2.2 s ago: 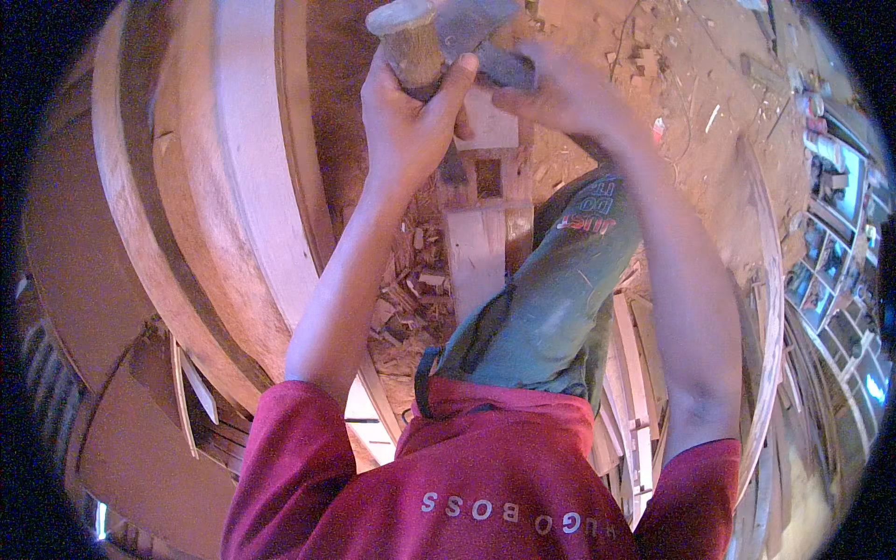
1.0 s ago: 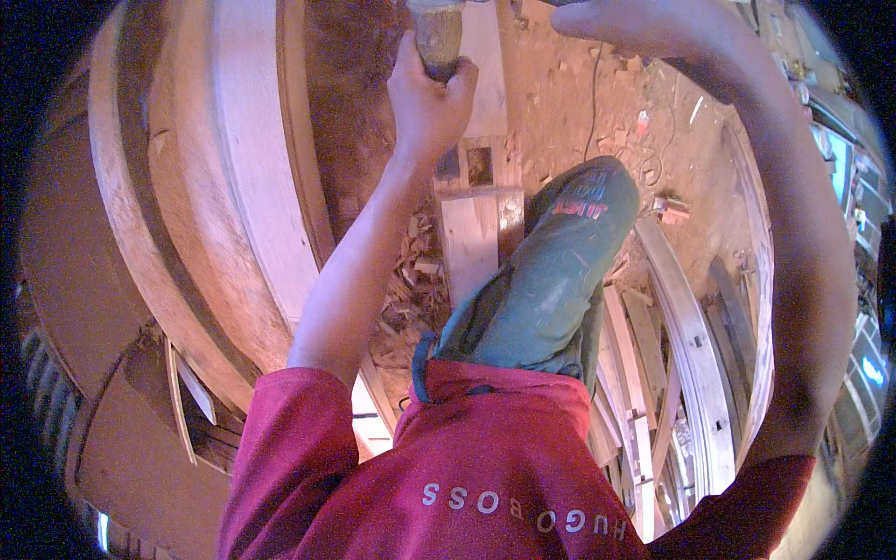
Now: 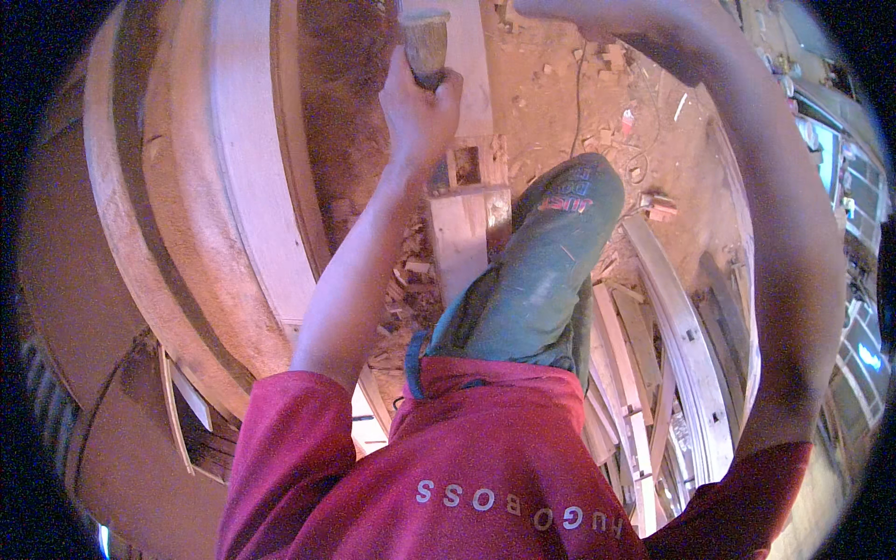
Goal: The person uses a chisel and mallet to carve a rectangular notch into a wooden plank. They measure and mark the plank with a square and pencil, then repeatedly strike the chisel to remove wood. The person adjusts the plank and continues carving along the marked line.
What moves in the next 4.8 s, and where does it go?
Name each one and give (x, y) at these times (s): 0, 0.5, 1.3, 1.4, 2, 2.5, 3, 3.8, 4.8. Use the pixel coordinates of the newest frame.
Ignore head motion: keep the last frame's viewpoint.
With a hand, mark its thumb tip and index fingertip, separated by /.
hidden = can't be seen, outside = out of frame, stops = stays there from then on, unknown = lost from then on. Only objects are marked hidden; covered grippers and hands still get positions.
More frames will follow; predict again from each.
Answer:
wooden-handled chisel: (427, 67) (429, 67) (453, 61) (467, 62) (460, 68) (483, 65) (488, 56) (507, 68) (529, 141)
hatchet with dark handle: (665, 56) (489, 2) (562, 20) (705, 89) (680, 82) (711, 124) (702, 109) (592, 37) (717, 132)
left hand: (447, 70)/(427, 55) (454, 74)/(436, 54) (475, 64)/(455, 40) (485, 67)/(465, 39) (478, 82)/(460, 58) (505, 67)/(483, 40) (503, 68)/(487, 38) (523, 78)/(504, 55) (548, 135)/(528, 105)
right hand: outside (514, 21)/(518, 1) (580, 24)/(572, 3) (571, 9)/outside (560, 6)/outside (616, 19)/outside (604, 30)/(613, 19) (624, 49)/(624, 31) (695, 199)/(734, 127)

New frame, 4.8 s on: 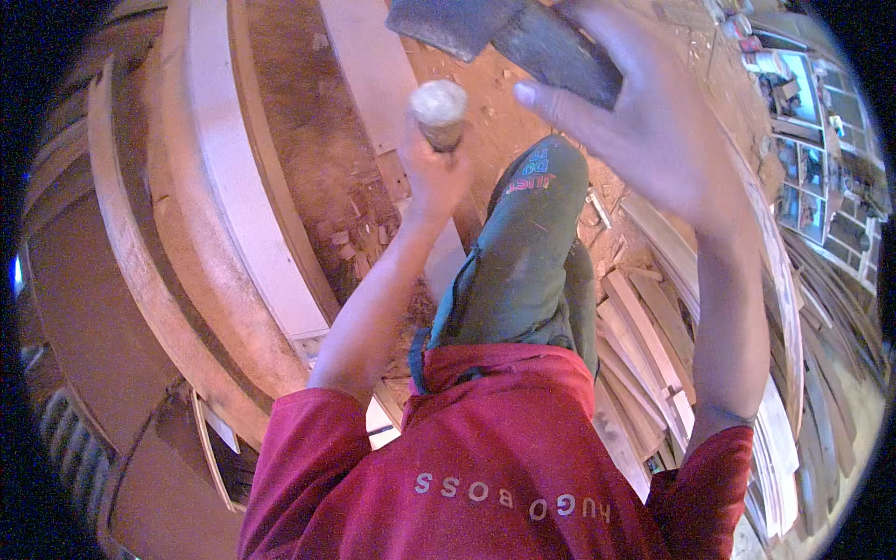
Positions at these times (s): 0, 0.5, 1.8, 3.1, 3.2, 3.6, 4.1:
wooden-handled chisel: (441, 129) (479, 168) (248, 164) (274, 275) stops
hatchet with dark handle: (525, 35) (582, 190) (579, 218) (590, 78) (569, 66) (397, 52) (267, 112)
left hand: (463, 120)/(435, 101) (499, 169)/(474, 146) (274, 156)/(244, 153) (500, 139)/(438, 138) (481, 141)/(427, 146) (421, 152)/(377, 158) (389, 170)/(386, 172)
right hand: (530, 96)/(550, 24) (554, 233)/(575, 194) (559, 258)/(577, 221) (602, 116)/(600, 101) (584, 102)/(583, 87) (422, 78)/(414, 58) (285, 117)/(281, 106)

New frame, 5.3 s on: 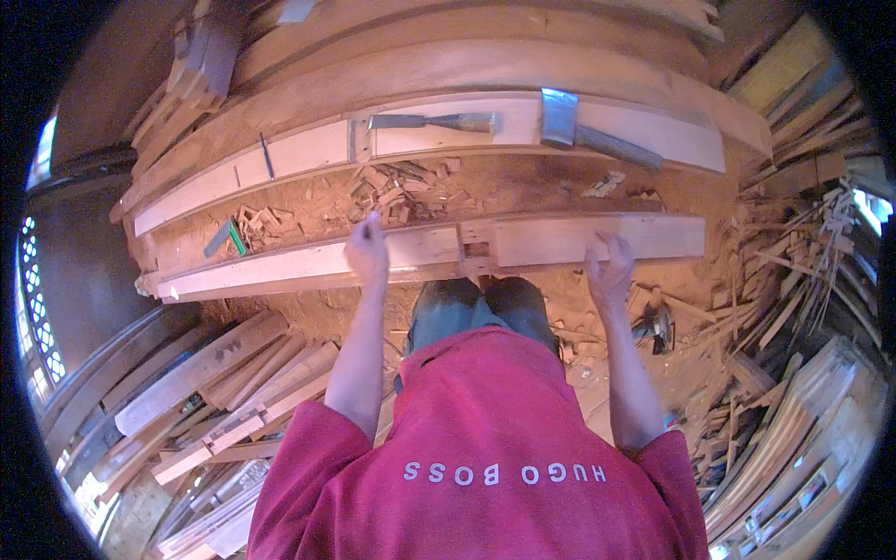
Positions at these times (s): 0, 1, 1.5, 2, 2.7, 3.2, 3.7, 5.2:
curved plank with square mortise: (427, 249) (352, 261) (352, 265) (350, 258) (365, 323) (387, 321) (244, 332) (198, 426)
left hand: (376, 219)/(373, 222) (263, 277)/(258, 290) (262, 252)/(255, 285) (258, 263)/(251, 293) (267, 383)/(280, 351) (306, 421)/(306, 394) (279, 425)/(273, 389) (338, 402)/(346, 389)
right hand: (591, 246)/(600, 234) (502, 195)/(516, 186) (486, 224)/(488, 243) (496, 222)/(499, 232) unknown

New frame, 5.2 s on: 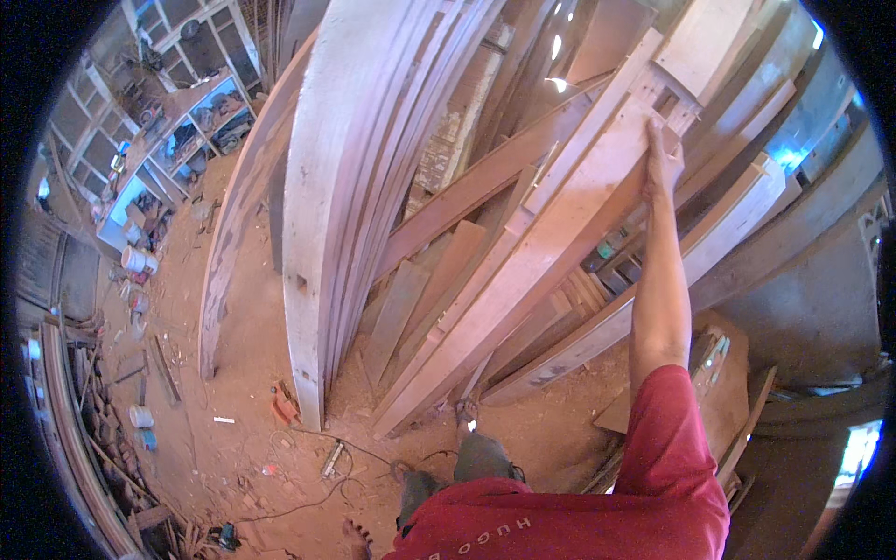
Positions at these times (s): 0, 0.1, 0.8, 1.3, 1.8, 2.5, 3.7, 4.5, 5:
curved plank with square mortise: (574, 217) (568, 209) (512, 263) (512, 263) (512, 263) (512, 263) hidden hidden hidden
left hand: (342, 516)/(347, 515) (344, 518)/(349, 519) (353, 484)/(357, 485) (312, 468)/(317, 467) (335, 466)/(334, 468) outside outside outside outside
right hand: (648, 122)/(653, 127) (639, 120)/(645, 126) (543, 238)/(559, 221) (473, 530)/(482, 531) outside/(462, 555) outside outside outside outside

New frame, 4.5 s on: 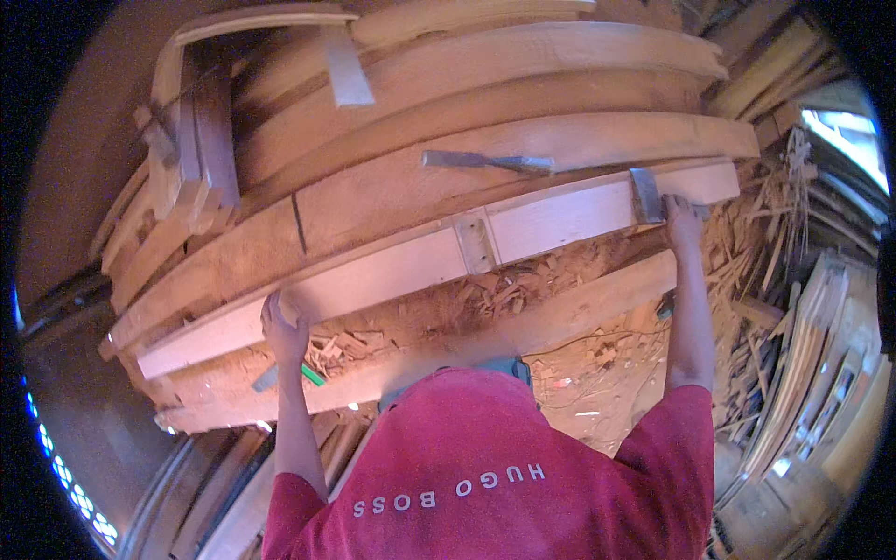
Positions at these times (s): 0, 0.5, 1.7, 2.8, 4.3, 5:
hatchet with dark handle: (658, 203) (609, 129) stops
curved plank with shallow notch: (434, 256) (424, 258) (442, 363) (478, 383) (406, 389) (450, 383)
try square with green handle: (272, 375) (272, 375) (272, 375) (272, 375) (291, 361) (269, 363)
left hand: (297, 317)/(274, 292) (309, 336)/(285, 280) (337, 418)/(327, 365) (375, 434)/(381, 385) (291, 372)/(282, 355) (262, 373)/(257, 364)
right hand: (672, 210)/(669, 196) (631, 140)/(622, 124) (606, 335)/(579, 282) (611, 364)/(587, 323) (535, 372)/(532, 347) (511, 408)/(516, 399)

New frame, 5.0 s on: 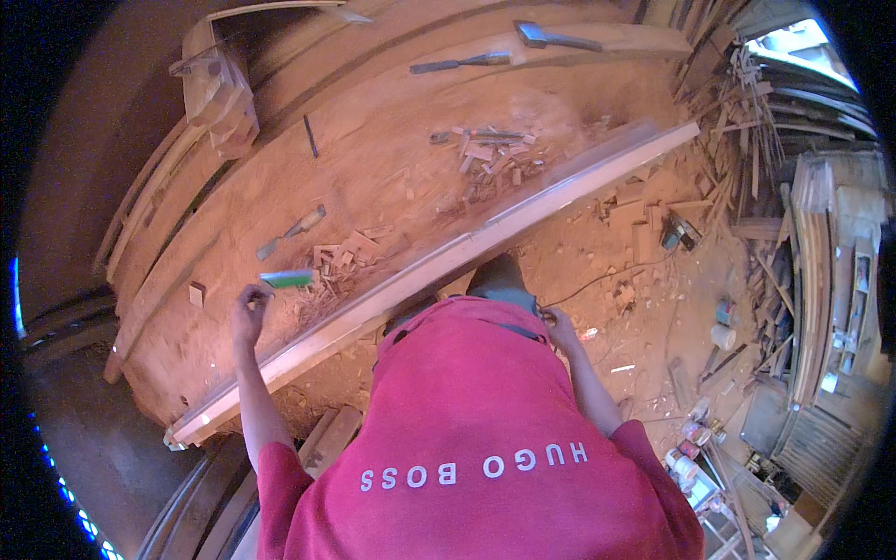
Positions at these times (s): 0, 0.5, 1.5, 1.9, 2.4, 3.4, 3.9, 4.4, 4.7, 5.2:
try square with green handle: (277, 283) (556, 240) (515, 388) (537, 384) (580, 337) (530, 235) (518, 233) stops
dark pencil: (311, 136) (311, 136) (311, 136) (311, 136) (311, 136) (506, 140) (536, 170) (566, 204) stops
left hand: (270, 296)/(265, 287) (496, 260)/(487, 228) (457, 374)/(456, 363) (480, 407)/(474, 409) (555, 364)/(548, 370) (503, 251)/(491, 266) (488, 247)/(476, 263) stops
right hand: (541, 319)/(544, 313) (583, 234)/(575, 202) (549, 338)/(535, 332) (525, 138)/(517, 133) (382, 140)/(373, 138) (505, 149)/(494, 146) (559, 215)/(534, 204) stops

